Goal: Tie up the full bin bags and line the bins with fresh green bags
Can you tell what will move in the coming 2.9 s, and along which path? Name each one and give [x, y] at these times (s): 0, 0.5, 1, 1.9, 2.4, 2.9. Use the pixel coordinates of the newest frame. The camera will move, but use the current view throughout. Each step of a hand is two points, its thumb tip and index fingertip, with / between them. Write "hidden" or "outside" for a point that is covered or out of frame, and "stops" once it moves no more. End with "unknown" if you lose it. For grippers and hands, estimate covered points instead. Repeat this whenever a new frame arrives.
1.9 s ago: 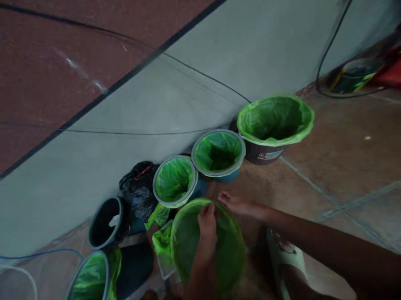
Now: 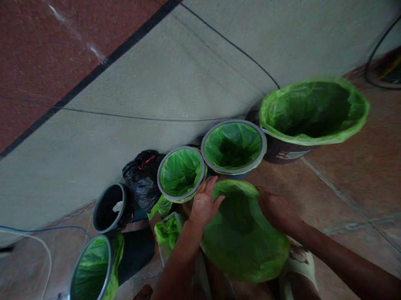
large pale bin with green liner: [243, 233] [249, 234] [250, 235] [250, 235] [250, 230] [254, 227]
left hand: [222, 197]/[216, 178] [203, 191]/[206, 188] [218, 188]/[218, 184] [226, 182]/[228, 181] [218, 196]/[208, 179] [206, 187]/[208, 184]
right hand: [255, 198]/[252, 195] [250, 178]/[245, 174] [240, 189]/[238, 187] [249, 190]/[243, 185] [252, 192]/[249, 191] [263, 179]/[261, 175]

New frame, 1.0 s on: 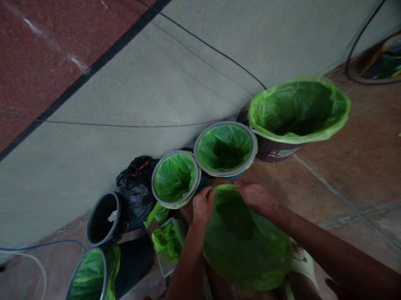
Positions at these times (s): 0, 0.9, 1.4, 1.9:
large pale bin with green liner: [246, 238] [246, 237] [246, 233] [249, 229]
left hand: [213, 191]/[213, 187] [221, 185]/[222, 183] [213, 200]/[203, 183] [201, 191]/[203, 188]
right hand: [234, 191]/[233, 189] [244, 192]/[237, 186] [247, 193]/[244, 192] [256, 180]/[254, 176]

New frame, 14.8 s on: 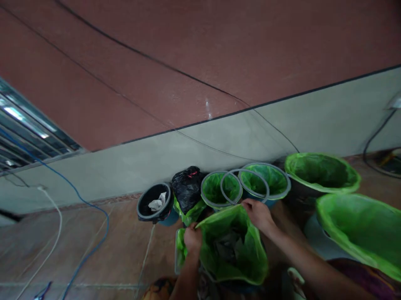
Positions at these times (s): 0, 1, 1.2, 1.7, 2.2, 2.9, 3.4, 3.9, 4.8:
full green drawstring bag: [231, 245] [232, 244] [243, 249] [246, 252] [242, 254] [238, 247] [245, 250] [239, 247] [241, 248]
right hand: [244, 205]/[241, 209] [247, 205]/[243, 207] [239, 201]/[236, 206] [235, 203]/[236, 213] [220, 225]/[223, 232] [232, 221]/[228, 219] [226, 206]/[225, 209] [236, 219]/[235, 218] [233, 226]/[229, 229]

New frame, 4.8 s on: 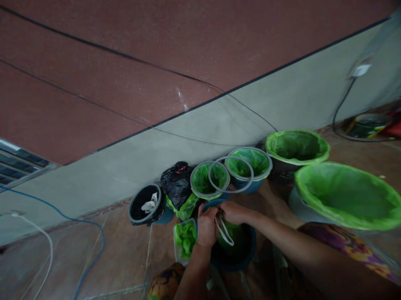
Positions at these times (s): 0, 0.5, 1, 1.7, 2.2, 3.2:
right hand: [221, 214]/[218, 217] [224, 214]/[221, 218] [231, 199]/[230, 204] [218, 207]/[210, 203] [222, 208]/[220, 212] [226, 210]/[221, 212]

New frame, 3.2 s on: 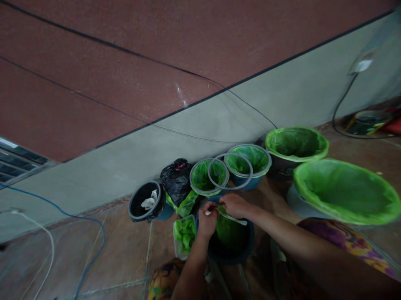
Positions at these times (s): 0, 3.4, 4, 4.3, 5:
full green drawstring bag: [230, 229] [169, 174] [178, 179] [181, 181] [175, 179]
left hand: [216, 211]/[218, 209] [172, 186]/[160, 181] [181, 187]/[175, 183] [183, 188]/[177, 185] [165, 205]/[162, 202]
right hand: [225, 206]/[221, 208] [170, 170]/[175, 154] [175, 183]/[177, 173] [178, 184]/[179, 176] [173, 183]/[173, 171]

